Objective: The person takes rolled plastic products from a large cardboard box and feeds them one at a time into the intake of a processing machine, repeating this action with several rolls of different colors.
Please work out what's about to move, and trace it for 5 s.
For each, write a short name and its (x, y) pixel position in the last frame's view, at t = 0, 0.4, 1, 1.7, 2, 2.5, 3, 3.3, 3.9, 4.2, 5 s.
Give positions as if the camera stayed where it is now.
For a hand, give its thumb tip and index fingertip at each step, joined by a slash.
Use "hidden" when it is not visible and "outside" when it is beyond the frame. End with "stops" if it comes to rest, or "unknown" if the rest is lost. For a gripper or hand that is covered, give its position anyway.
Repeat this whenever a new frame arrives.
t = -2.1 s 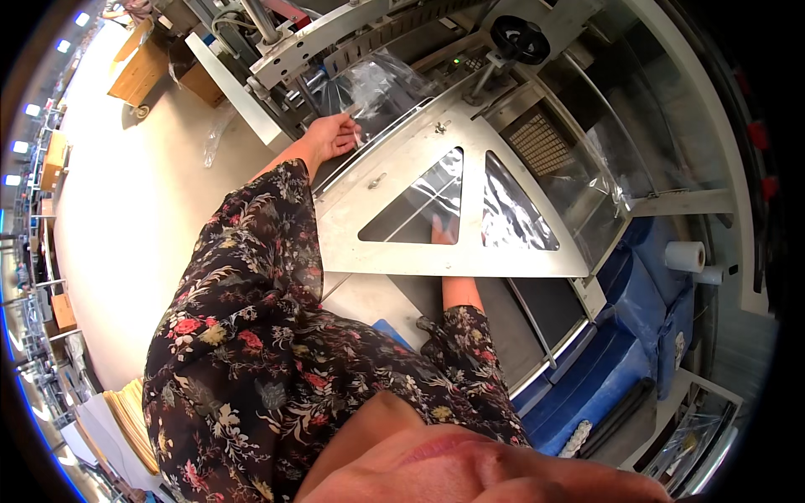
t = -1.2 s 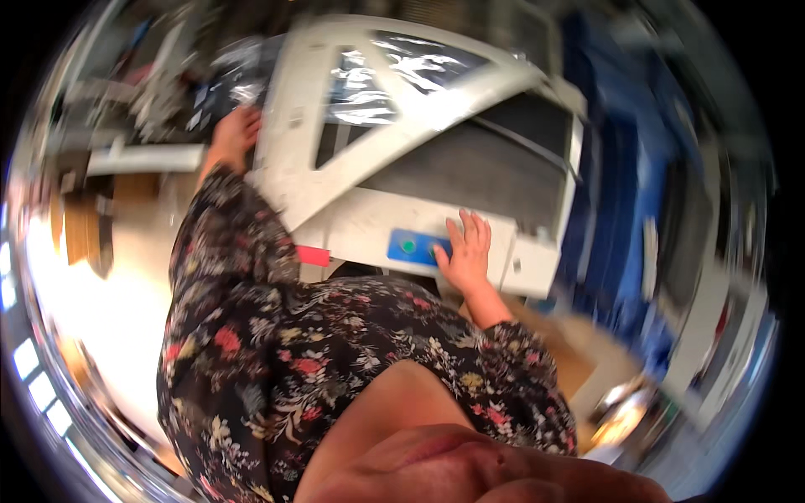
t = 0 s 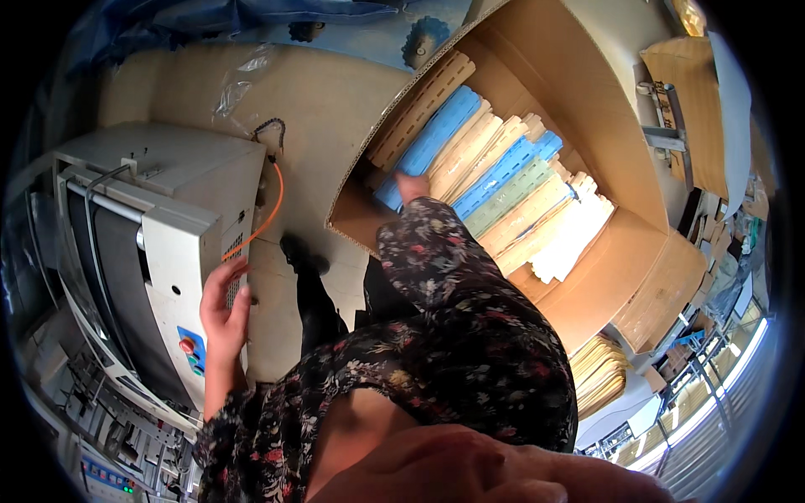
blue rolled plastic mat: (429, 142) (408, 163) (111, 398) (125, 199) (146, 358) (146, 358) (146, 358) (146, 358) (146, 358) (146, 358) hidden
left hand: (247, 289)/(238, 260) (401, 207)/(408, 188) (190, 234)/(139, 198) (192, 314)/(206, 297) (196, 305)/(200, 295) (201, 297)/(204, 290) (201, 296)/(206, 290) (182, 310)/(189, 285) (195, 316)/(205, 302) (181, 341)/(180, 340) (169, 295)/(150, 254)
right hand: (396, 172)/(406, 175) (398, 225)/(395, 191) (284, 78)/(179, 57) (247, 59)/(203, 48) (213, 119)/(220, 105) (201, 164)/(208, 173) (188, 176)/(193, 179) (195, 173)/(198, 183) (250, 177)/(247, 184) (295, 187)/(283, 183) (409, 159)/(421, 166)

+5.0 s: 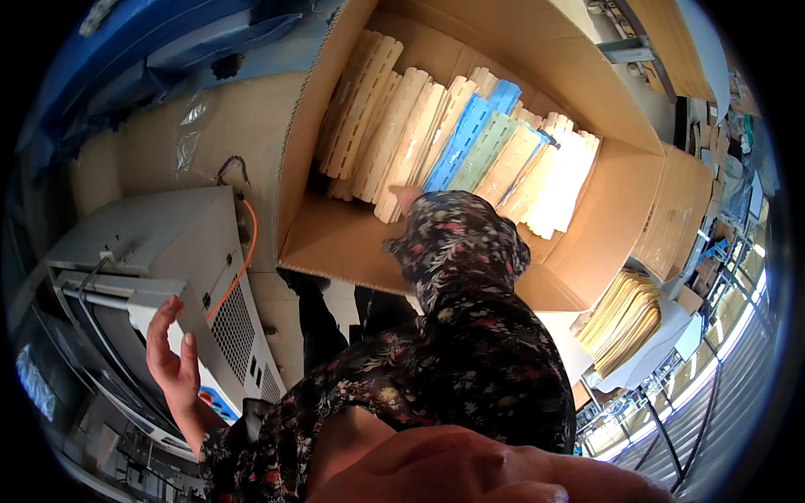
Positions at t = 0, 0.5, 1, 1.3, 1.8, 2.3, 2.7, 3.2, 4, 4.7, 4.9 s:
cream rolled plastic mat: (410, 151) (402, 147) (394, 123) (363, 179) (176, 282) (437, 217) (360, 123) (306, 186) stops
cream rolled plastic mat: (506, 163) (506, 163) (506, 163) (506, 163) (506, 163) (506, 163) (506, 163) (460, 122) (214, 273) (119, 308) (114, 316)
cream rolled plastic mat: (530, 181) (530, 181) (530, 181) (530, 181) (530, 181) (530, 181) (530, 181) (487, 155) (316, 202) (195, 231) (195, 230)
left hand: (190, 335)/(173, 308) (254, 259)/(248, 223) (360, 240)/(343, 164) (350, 200)/(339, 141) (191, 285)/(141, 227) (300, 189)/(297, 158) (342, 144)/(334, 118) (452, 153)/(428, 123) (284, 180)/(302, 147) (183, 227)/(194, 205) (180, 247)/(185, 220)
right hand: (387, 189)/(401, 193) (402, 143)/(383, 154) (376, 141)/(363, 147) (381, 157)/(364, 178) (345, 129)/(340, 87) (476, 158)/(511, 112) (505, 169)/(536, 169) (461, 164)/(484, 156) (340, 227)/(348, 168) (236, 291)/(230, 247) (224, 276)/(202, 281)

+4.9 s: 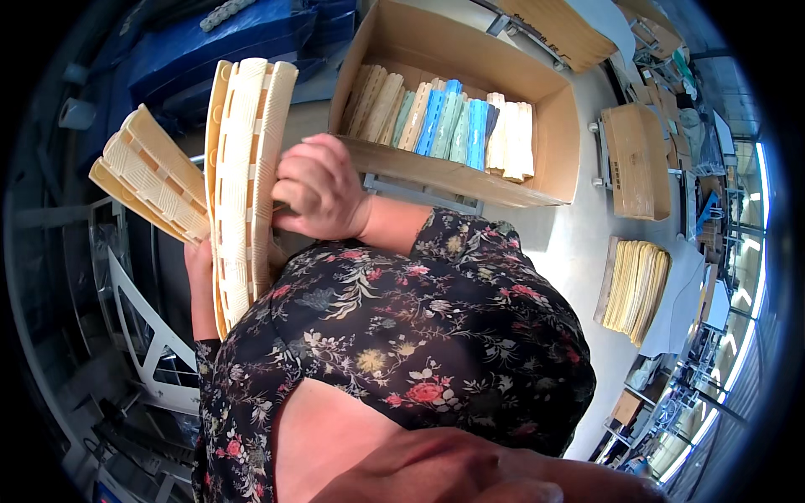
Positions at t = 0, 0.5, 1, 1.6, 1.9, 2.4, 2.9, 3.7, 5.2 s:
cream rolled plastic mat: (161, 186) (143, 176) (148, 492) (128, 452) (91, 401) (82, 390) (88, 389) (89, 360) (319, 32)
cream rolled plastic mat: (244, 189) (220, 159) (126, 147) (242, 11) (216, 24) (194, 64) (115, 142) (60, 208) hidden
left hand: (210, 228)/(214, 210) (159, 223)/(153, 202) (166, 451)/(149, 447) (182, 404)/(153, 389) (165, 364)/(138, 345) (148, 356)/(125, 333) (148, 363)/(126, 340) (142, 353)/(124, 327) (187, 246)/(176, 228)
right hand: (284, 216)/(272, 198) (224, 189)/(214, 193) (183, 106)/(141, 102) (288, 13)/outside (320, 10)/outside (303, 40)/(323, 6) (244, 57)/(224, 74) (234, 120)/(231, 135) (392, 45)/(378, 20)

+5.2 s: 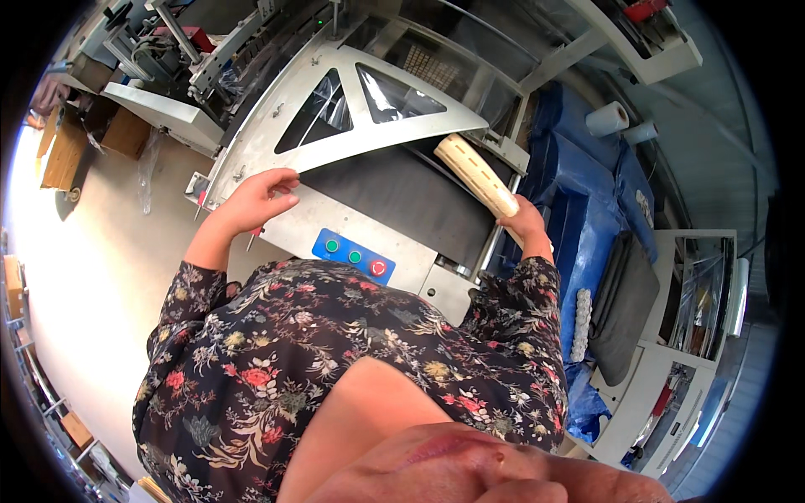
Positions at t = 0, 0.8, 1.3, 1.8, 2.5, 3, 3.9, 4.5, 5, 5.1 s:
cream rolled plastic mat: hidden hidden hidden hidden hidden hidden (405, 323) (395, 319) (446, 328) (447, 315)
cream rolled plastic mat: (482, 182) (448, 155) (427, 138) (397, 119) (327, 77) (267, 58) hidden hidden hidden hidden
left hand: (294, 202)/(296, 179) (327, 218)/(332, 201) (417, 157)/(419, 149) (409, 161)/(414, 155) (397, 179)/(403, 165) (365, 191)/(378, 189) (356, 264)/(362, 268) (370, 298)/(374, 295) (414, 332)/(420, 320) (406, 315)/(421, 303)
right hand: (500, 222)/(510, 198) (483, 202)/(499, 172) (473, 196)/(500, 175) (431, 169)/(449, 160) (380, 163)/(387, 154) (344, 149)/(354, 136) (375, 352)/(373, 360) (384, 305)/(372, 314) (402, 335)/(417, 333) (417, 341)/(453, 341)

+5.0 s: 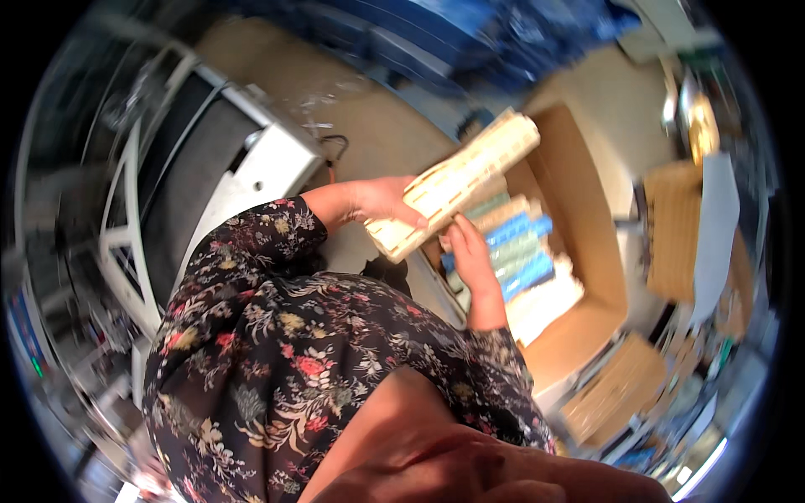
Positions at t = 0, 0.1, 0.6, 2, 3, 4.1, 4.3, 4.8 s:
cream rolled plastic mat: (453, 184) (422, 181) (290, 60) (218, 150) (218, 150) hidden hidden hidden
cream rolled plastic mat: (467, 167) (467, 167) (467, 167) (467, 167) (467, 167) (467, 167) (478, 146) (505, 119)
left hand: (424, 228)/(433, 200) (386, 233)/(404, 193) (217, 158)/(208, 131) (255, 150)/(259, 133) (251, 151)/(253, 138) (341, 222)/(362, 202) (334, 205)/(345, 192) (371, 136)/(381, 130)
right hand: (439, 229)/(456, 206) (452, 222)/(479, 185) (348, 41)/(322, 16) (321, 108)/(312, 67) (304, 152)/(284, 123) (450, 179)/(459, 194) (436, 162)/(454, 183) (503, 137)/(488, 137)

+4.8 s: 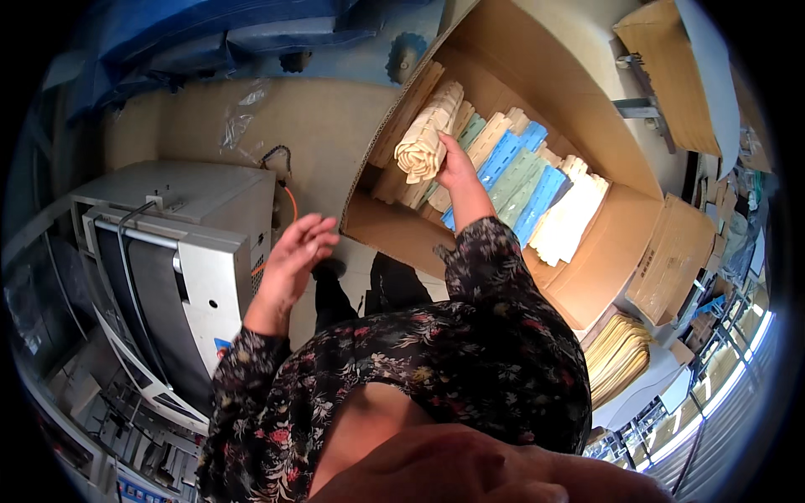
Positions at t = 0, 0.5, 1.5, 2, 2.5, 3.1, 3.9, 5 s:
cream rolled plastic mat: (430, 130) (355, 154) (177, 131) (171, 153) (170, 164) (150, 188) (119, 294) hidden
left hand: (311, 244)/(318, 216) (324, 271)/(325, 216) (211, 258)/(207, 218) (200, 227)/(195, 209) (211, 206)/(210, 191) (217, 215)/(214, 196) (228, 224)/(229, 195) (332, 300)/(337, 272)
right hand: (437, 132)/(424, 131) (392, 221)/(462, 149) (270, 75)/(227, 16) (238, 102)/(195, 63) (282, 87)/(280, 27) (241, 131)/(236, 99) (292, 215)/(261, 187) (401, 184)/(408, 195)

